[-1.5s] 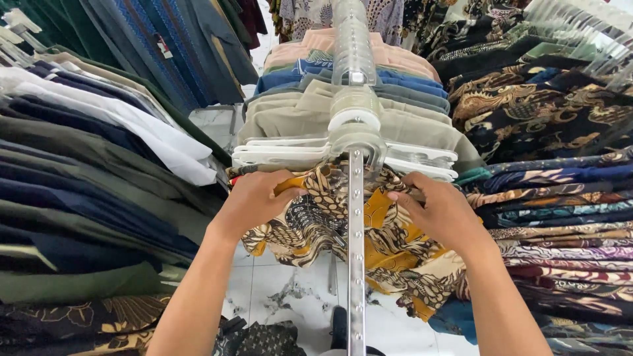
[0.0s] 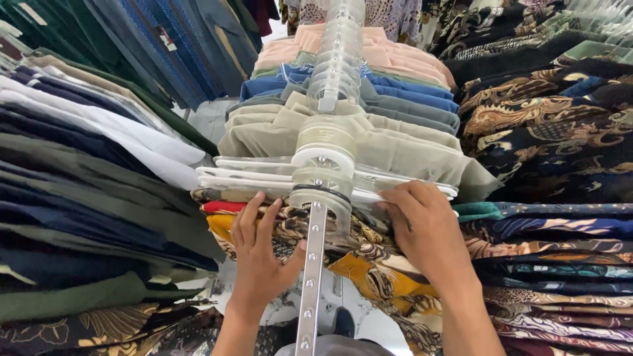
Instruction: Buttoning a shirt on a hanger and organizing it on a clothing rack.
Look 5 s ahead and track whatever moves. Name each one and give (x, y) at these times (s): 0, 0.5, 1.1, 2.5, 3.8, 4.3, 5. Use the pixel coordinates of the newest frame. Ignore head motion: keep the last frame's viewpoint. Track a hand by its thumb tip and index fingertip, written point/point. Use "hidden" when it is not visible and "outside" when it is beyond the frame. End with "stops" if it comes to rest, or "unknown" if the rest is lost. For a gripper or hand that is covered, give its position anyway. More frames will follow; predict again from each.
yellow batik shirt on a hanger: (336, 262) (336, 267) (337, 270) (339, 265) (337, 273) (335, 287) (290, 318)
clear plastic hanger: hidden hidden hidden (324, 175) (329, 182) (505, 243) outside
left hand: (303, 239)/(279, 205) (303, 241)/(281, 205) (303, 242)/(280, 206) (306, 240)/(284, 204) (300, 240)/(281, 209) (296, 250)/(276, 210) outside
right hand: (388, 204)/(380, 193) (411, 210)/(391, 197) (407, 204)/(399, 195) (389, 209)/(376, 201) (414, 207)/(412, 195) (576, 265)/(562, 247) outside

